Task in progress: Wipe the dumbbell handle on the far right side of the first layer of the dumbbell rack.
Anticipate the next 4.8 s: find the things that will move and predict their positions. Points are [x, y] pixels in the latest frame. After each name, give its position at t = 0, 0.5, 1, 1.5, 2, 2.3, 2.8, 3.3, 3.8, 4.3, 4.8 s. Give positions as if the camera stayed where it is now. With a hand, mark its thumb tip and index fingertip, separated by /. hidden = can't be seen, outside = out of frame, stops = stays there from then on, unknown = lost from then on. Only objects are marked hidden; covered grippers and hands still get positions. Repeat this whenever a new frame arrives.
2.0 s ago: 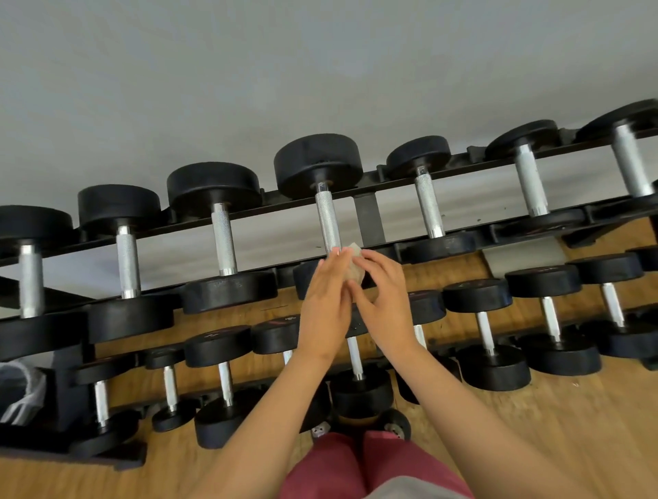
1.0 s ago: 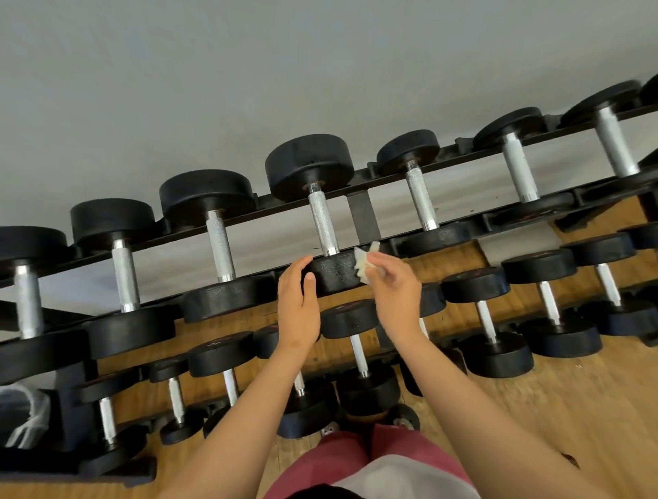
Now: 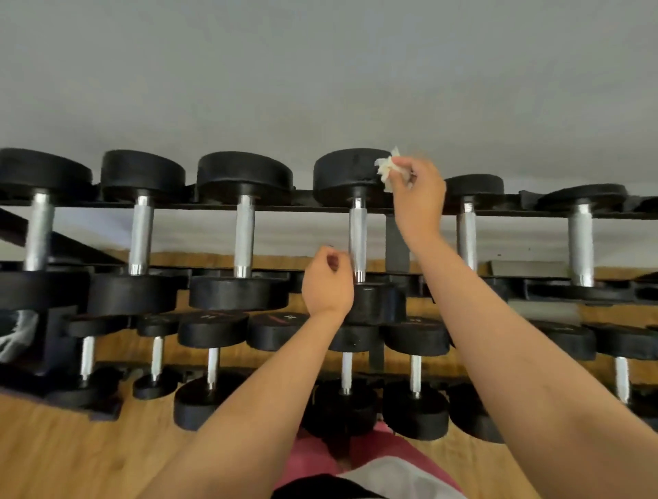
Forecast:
white wet wipe: [389, 170] [329, 173] [402, 188] [379, 175] [368, 214] [369, 215] [371, 208] [369, 210] [370, 209] [363, 216] [366, 210]
right hand: [396, 172]/[393, 161] [341, 177]/[333, 170] [406, 189]/[402, 180] [390, 185]/[383, 176] [369, 204]/[370, 204] [365, 209]/[363, 211] [356, 202]/[355, 215] [356, 201]/[362, 208] [355, 202]/[363, 209] [362, 205]/[365, 208] [368, 214]/[368, 201]

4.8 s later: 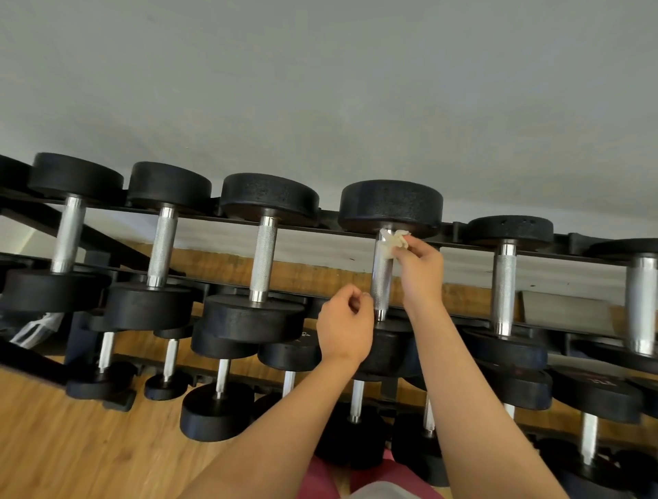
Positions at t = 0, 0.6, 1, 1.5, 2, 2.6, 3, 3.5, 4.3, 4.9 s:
white wet wipe: [394, 243] [394, 236] [400, 238] [399, 253] [397, 251] [396, 244] [391, 266] [394, 269] [398, 263] [382, 264]
right hand: [395, 248]/[397, 233] [382, 236]/[390, 238] [386, 234]/[395, 233] [389, 259]/[391, 251] [391, 247]/[393, 244] [391, 244]/[392, 242] [383, 270]/[384, 262] [408, 265]/[393, 257] [390, 257]/[389, 261] [376, 258]/[380, 255]

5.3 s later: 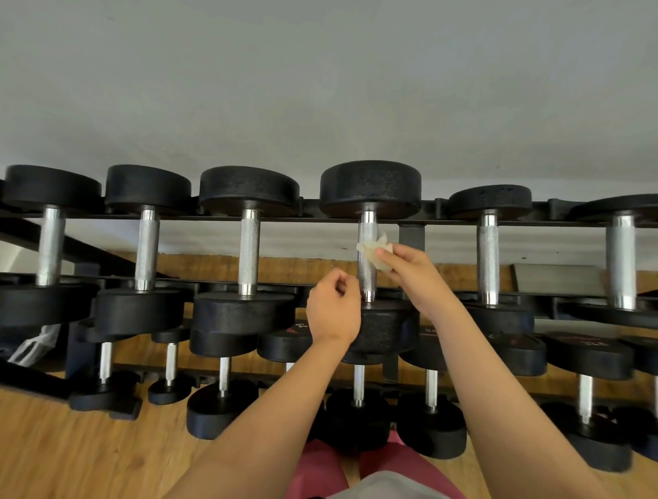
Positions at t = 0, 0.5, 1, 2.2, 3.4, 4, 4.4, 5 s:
white wet wipe: [375, 252] [384, 261] [371, 260] [375, 283] [383, 278] [380, 294] [369, 276] [340, 272]
left hand: [349, 276]/[354, 291] [348, 276]/[353, 291] [346, 276]/[351, 291] [348, 286]/[355, 294] [349, 287]/[354, 288] [376, 289]/[373, 276] [371, 282]/[377, 265] [352, 278]/[340, 266]
right hand: [374, 253]/[368, 249] [376, 258]/[374, 257] [366, 260]/[367, 257] [371, 287]/[375, 286] [378, 284]/[386, 284] [361, 295]/[362, 276] [370, 285]/[380, 265] [396, 291]/[381, 298]

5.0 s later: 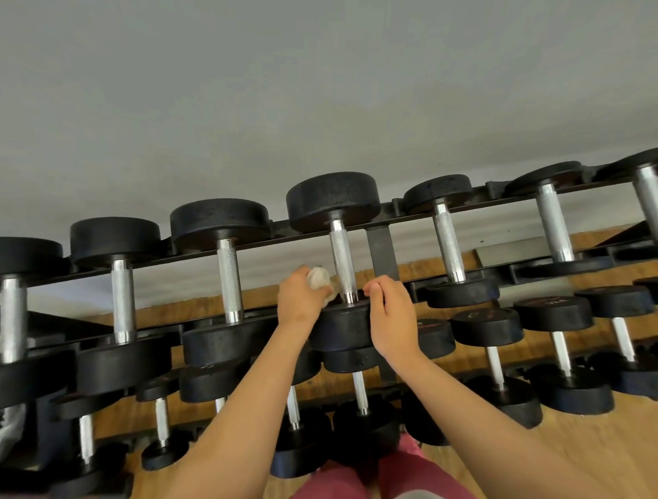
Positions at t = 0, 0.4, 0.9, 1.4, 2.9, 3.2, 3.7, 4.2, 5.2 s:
white wet wipe: [321, 281] [332, 292] [348, 295] [347, 295] [345, 283] [345, 285] [333, 288] [343, 279] [333, 269]
left hand: [334, 284]/[320, 275] [329, 283]/[335, 284] [360, 296]/[341, 284] [359, 297]/[340, 284] [356, 282]/[340, 286] [358, 284]/[346, 288] [346, 281]/[339, 290] [350, 269]/[344, 281] [344, 255]/[341, 266]

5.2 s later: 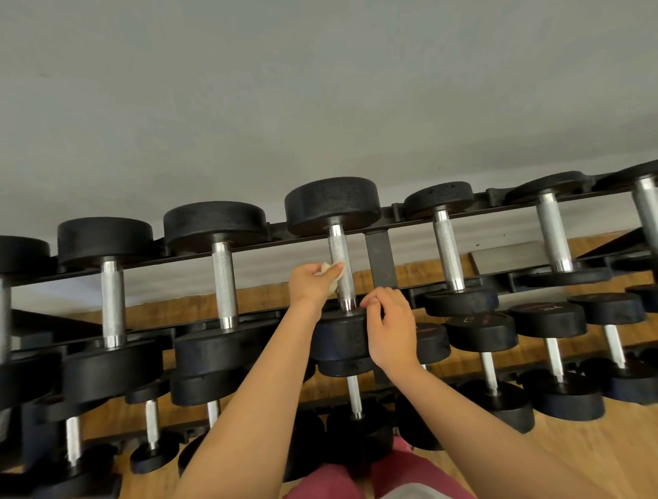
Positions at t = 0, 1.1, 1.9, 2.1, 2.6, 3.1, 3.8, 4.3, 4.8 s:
white wet wipe: [331, 275] [324, 254] [324, 242] [327, 237] [323, 238] [329, 272] [335, 310] [468, 327] [497, 307]
left hand: [343, 261]/[339, 272] [332, 242]/[337, 250] [330, 234]/[333, 234] [336, 227]/[330, 230] [328, 231]/[330, 230] [340, 266]/[333, 272] [351, 301]/[343, 302] [480, 336]/[490, 316] [441, 325]/[427, 299]
right hand: [376, 297]/[361, 308] [376, 296]/[362, 308] [376, 297]/[362, 310] [376, 297]/[362, 310] [376, 297]/[362, 310] [373, 298]/[362, 311] [424, 322]/[416, 318] [465, 323]/[459, 308] [486, 309]/[482, 294]

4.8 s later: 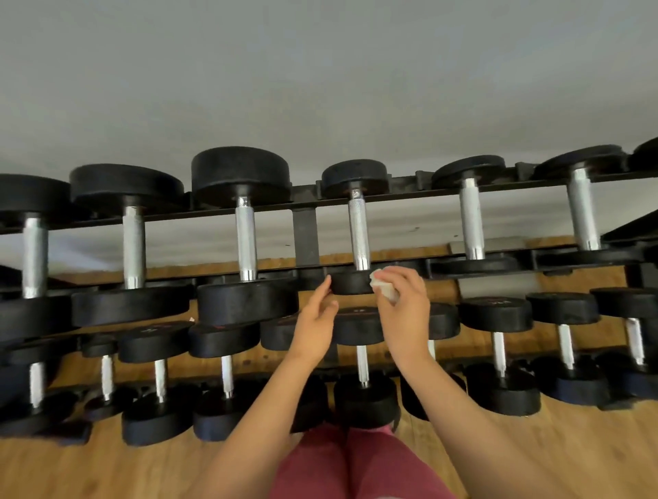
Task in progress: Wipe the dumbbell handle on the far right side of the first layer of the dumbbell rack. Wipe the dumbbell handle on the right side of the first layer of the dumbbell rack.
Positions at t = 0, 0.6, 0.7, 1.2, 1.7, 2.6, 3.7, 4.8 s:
white wet wipe: [385, 288] [381, 282] [403, 283] [407, 232] [329, 167] [353, 162] [369, 209] [362, 215]
left hand: [334, 302]/[329, 276] [335, 279]/[333, 270] [337, 269]/[335, 265] [342, 245]/[338, 255] [344, 254]/[349, 254] [346, 255]/[352, 255] [348, 254]/[355, 260] [347, 256]/[355, 265]
right hand: [375, 289]/[372, 274] [384, 295]/[378, 277] [398, 291]/[395, 278] [400, 229]/[398, 221] [335, 182]/[322, 176] [355, 181]/[349, 172] [362, 204]/[366, 194] [369, 196]/[364, 193]

